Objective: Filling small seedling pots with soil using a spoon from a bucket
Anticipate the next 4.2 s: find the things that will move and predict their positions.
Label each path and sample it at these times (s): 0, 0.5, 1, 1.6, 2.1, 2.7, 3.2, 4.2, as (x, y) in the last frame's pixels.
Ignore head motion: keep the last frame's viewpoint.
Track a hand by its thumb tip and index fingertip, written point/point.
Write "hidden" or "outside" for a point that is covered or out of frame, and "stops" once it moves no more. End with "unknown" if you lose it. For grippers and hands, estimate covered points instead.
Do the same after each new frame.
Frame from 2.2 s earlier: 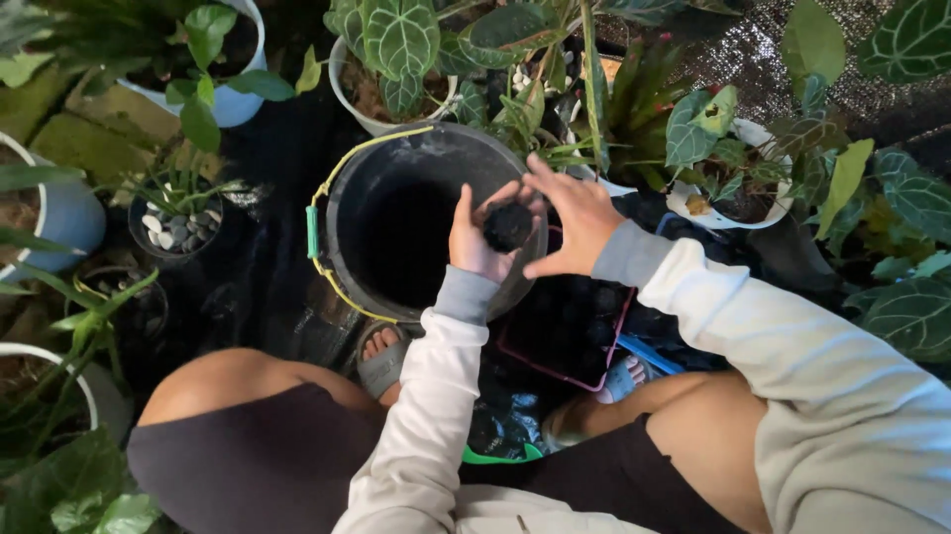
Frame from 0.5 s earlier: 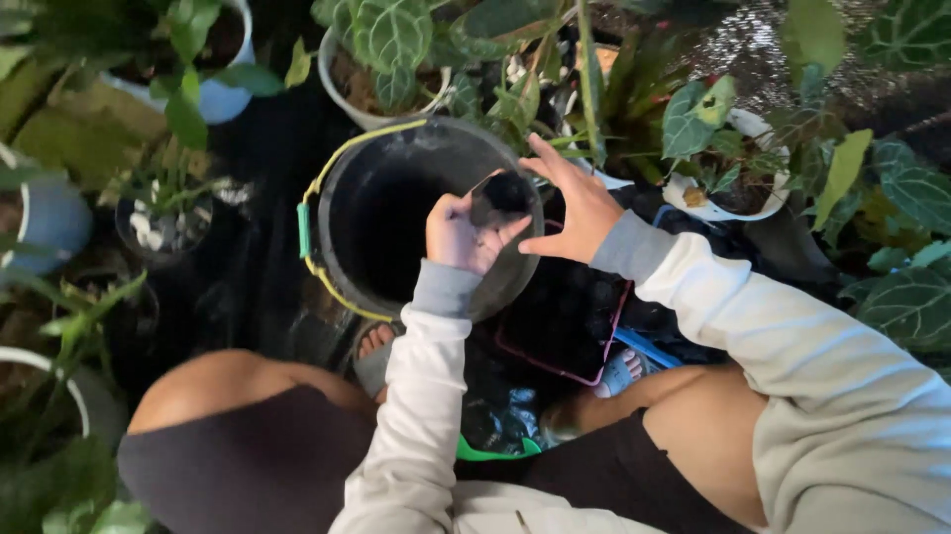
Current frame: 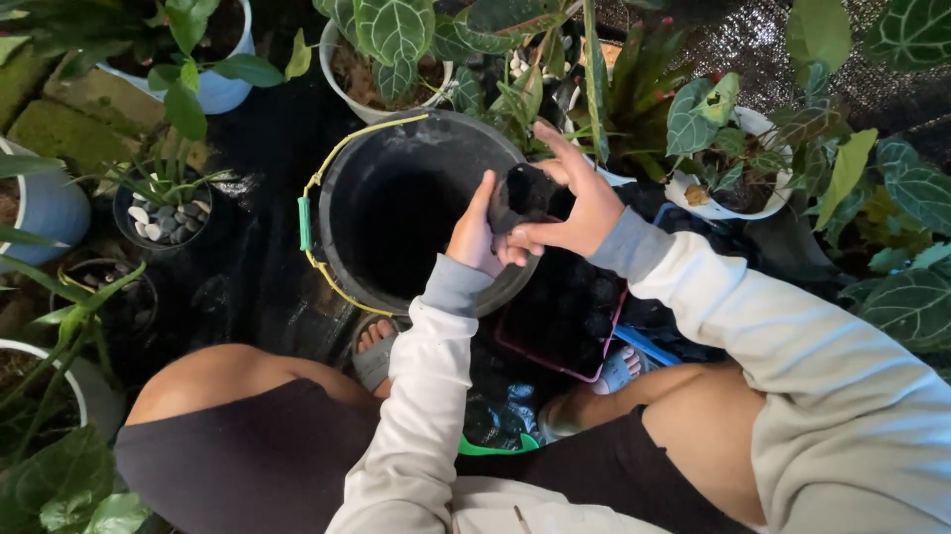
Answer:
small black seedling pot: (523, 199) (592, 143) (472, 187) (390, 155) (393, 141) (396, 139) (393, 151) (378, 178)
left hand: (490, 172)/(514, 184) (452, 177)/(519, 182) (436, 182)/(446, 182) (354, 154)/(374, 135) (357, 134)/(373, 130) (368, 133)/(385, 120) (356, 133)/(377, 153) (344, 176)/(361, 182)
right hand: (512, 234)/(537, 118) (578, 192)/(704, 58) (517, 235)/(516, 160) (481, 242)/(476, 239) (484, 238)/(479, 240) (463, 250)/(460, 248) (447, 236)/(453, 233) (539, 155)/(532, 147)

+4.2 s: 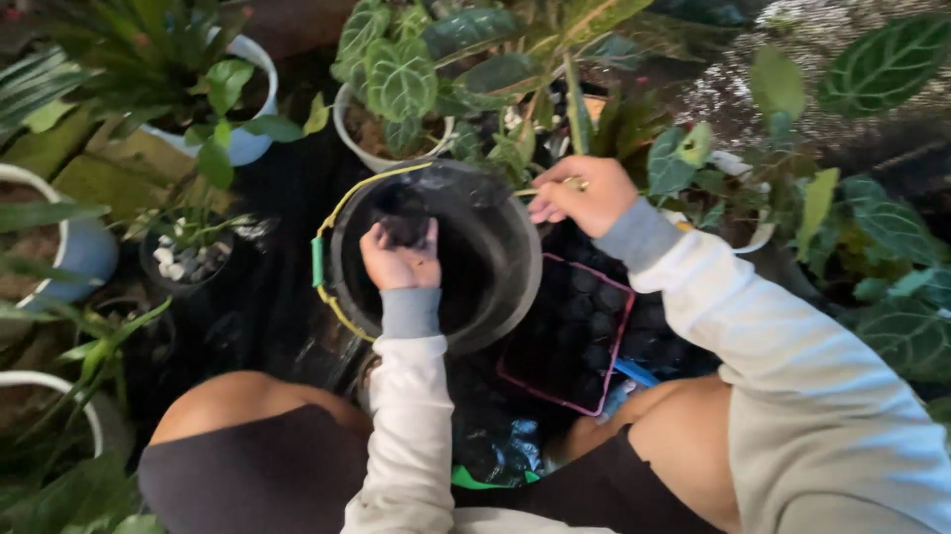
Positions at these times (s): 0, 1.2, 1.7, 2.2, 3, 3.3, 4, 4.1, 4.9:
small black seedling pot: (401, 218) (473, 216) (477, 220) (472, 219) (460, 220) (433, 219) (404, 216) (407, 216) (413, 219)
metal spoon: (520, 193) (515, 191) (495, 201) (506, 191) (496, 213) (496, 188) (479, 256) (481, 256) (497, 226)
left hand: (371, 216)/(385, 221) (438, 210)/(451, 203) (445, 215)/(461, 209) (441, 218)/(455, 212) (429, 216)/(444, 218) (402, 214)/(419, 222) (371, 213)/(389, 218) (372, 214)/(390, 219) (377, 218)/(394, 213)
right hand: (547, 192)/(540, 186) (537, 194)/(525, 183) (490, 231)/(493, 225) (520, 219)/(520, 210) (509, 235)/(506, 230) (529, 208)/(512, 193) (504, 254)/(509, 255) (501, 246)/(501, 249) (468, 283)/(472, 296)

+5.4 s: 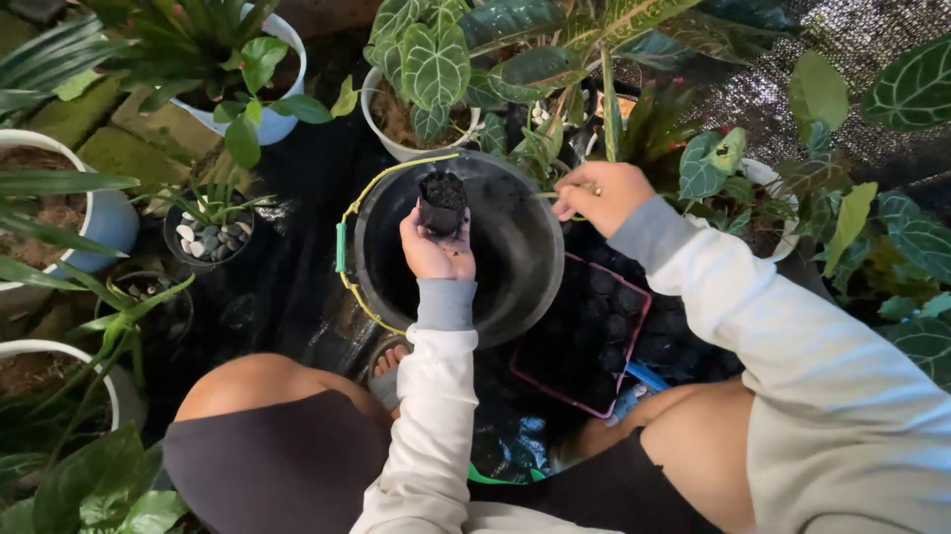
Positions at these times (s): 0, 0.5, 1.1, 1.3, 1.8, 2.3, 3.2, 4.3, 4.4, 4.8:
small black seedling pot: (441, 205) (464, 207) (474, 204) (487, 206) (481, 203) (469, 202) (510, 209) (512, 215) (518, 214) (511, 195)
metal spoon: (541, 194) (560, 180) (554, 175) (541, 176) (533, 177) (529, 165) hidden hidden hidden hidden
left hand: (411, 205)/(418, 192) (435, 204)/(440, 194) (446, 202)/(451, 192) (459, 205)/(469, 197) (451, 200)/(464, 198) (441, 200)/(447, 191) (477, 197)/(491, 205) (480, 218)/(489, 199) (475, 212)/(495, 199) (454, 214)/(485, 203)
right hand: (566, 195)/(555, 199) (591, 184)/(579, 186) (589, 184)/(578, 178) (571, 192)/(564, 178) (561, 206)/(549, 182) (580, 191)/(569, 176) (505, 242)/(528, 142) (504, 250)/(524, 153) (506, 241)/(524, 147) (498, 225)/(509, 154)

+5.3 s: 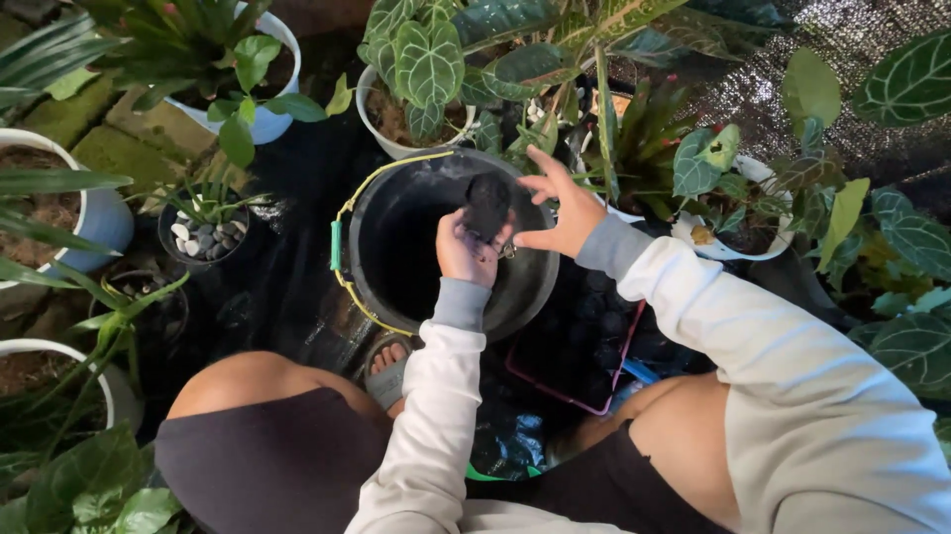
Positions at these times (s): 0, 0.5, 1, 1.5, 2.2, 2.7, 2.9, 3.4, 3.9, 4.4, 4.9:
small black seedling pot: (486, 206) (516, 190) (487, 225) (504, 215) (504, 197) (482, 213) (504, 211) (537, 172) (488, 218) (511, 215) (501, 223)
left hand: (457, 207)/(475, 198) (453, 204)/(492, 206) (447, 207)/(478, 199) (477, 200)/(497, 208) (442, 200)/(485, 190) (453, 210)/(465, 192) (472, 207)/(486, 195) (456, 210)/(494, 200) (460, 215)/(476, 192) (477, 197)/(513, 212) (449, 199)/(489, 202)
right hand: (516, 243)/(531, 149) (507, 219)/(548, 114) (524, 264)/(509, 163) (504, 250)/(520, 151) (512, 236)/(510, 170) (524, 203)/(542, 216) (507, 243)/(521, 155) (524, 206)/(588, 96) (528, 228)/(532, 163) (504, 249)/(520, 149) (505, 256)/(504, 189)

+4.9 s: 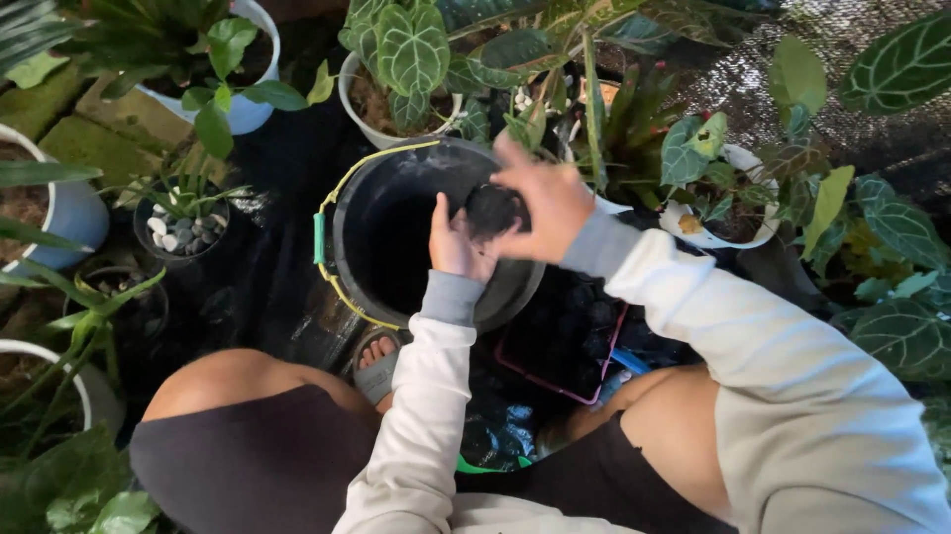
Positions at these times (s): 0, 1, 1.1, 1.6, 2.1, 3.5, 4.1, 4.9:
small black seedling pot: (492, 212) (512, 167) (526, 154) (485, 209) (498, 216) (503, 220) (478, 219) (507, 194)
left hand: (438, 189)/(479, 192) (437, 203)/(491, 205) (439, 198)/(493, 197) (456, 200)/(475, 208) (459, 193)/(508, 219) (463, 194)/(504, 216) (425, 201)/(472, 192) (442, 195)/(498, 206)
right hand: (496, 246)/(494, 177) (507, 203)/(521, 129) (515, 190)/(592, 65) (518, 251)/(516, 149) (499, 243)/(511, 138) (501, 255)/(498, 161) (505, 258)/(504, 160) (493, 226)/(525, 122)

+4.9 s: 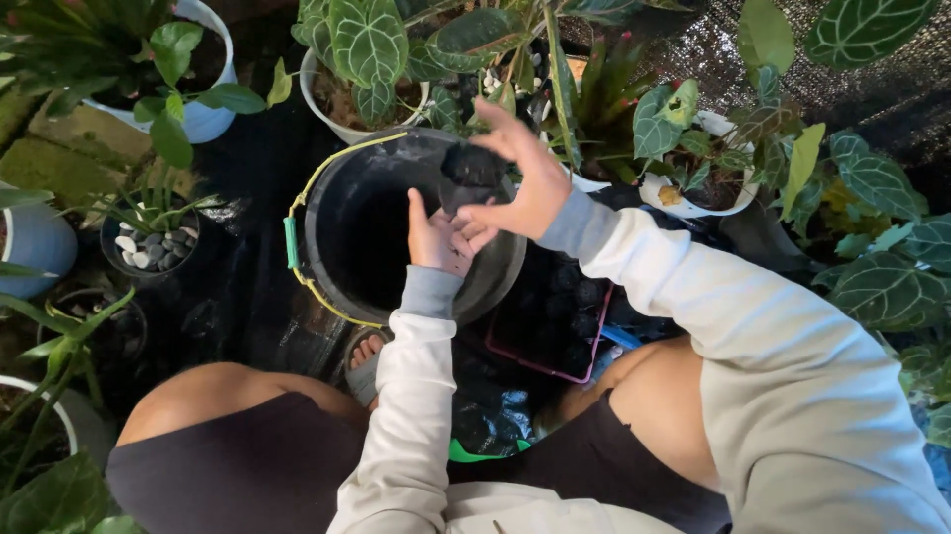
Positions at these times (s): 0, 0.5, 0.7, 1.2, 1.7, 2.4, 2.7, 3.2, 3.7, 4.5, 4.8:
small black seedling pot: (470, 178) (453, 204) (454, 197) (471, 191) (449, 203) (458, 206) (464, 170) (446, 207) (460, 206) stops
left hand: (410, 183)/(469, 191) (421, 190)/(445, 184) (429, 184)/(458, 184) (413, 176)/(471, 183) (410, 181)/(442, 186) (435, 180)/(474, 197) (400, 192)/(468, 186) (414, 192)/(436, 192) (420, 185)/(481, 191) (427, 200)/(453, 188) (431, 188)/(470, 189)
right hand: (459, 212)/(481, 100) (496, 241)/(490, 134) (486, 231)/(490, 128) (464, 227)/(471, 120) (478, 251)/(471, 137) (466, 241)/(458, 141) (463, 209)/(458, 139) (471, 255)/(465, 143) (461, 241)/(457, 135) (487, 245)/(476, 149) (471, 238)/(472, 133)

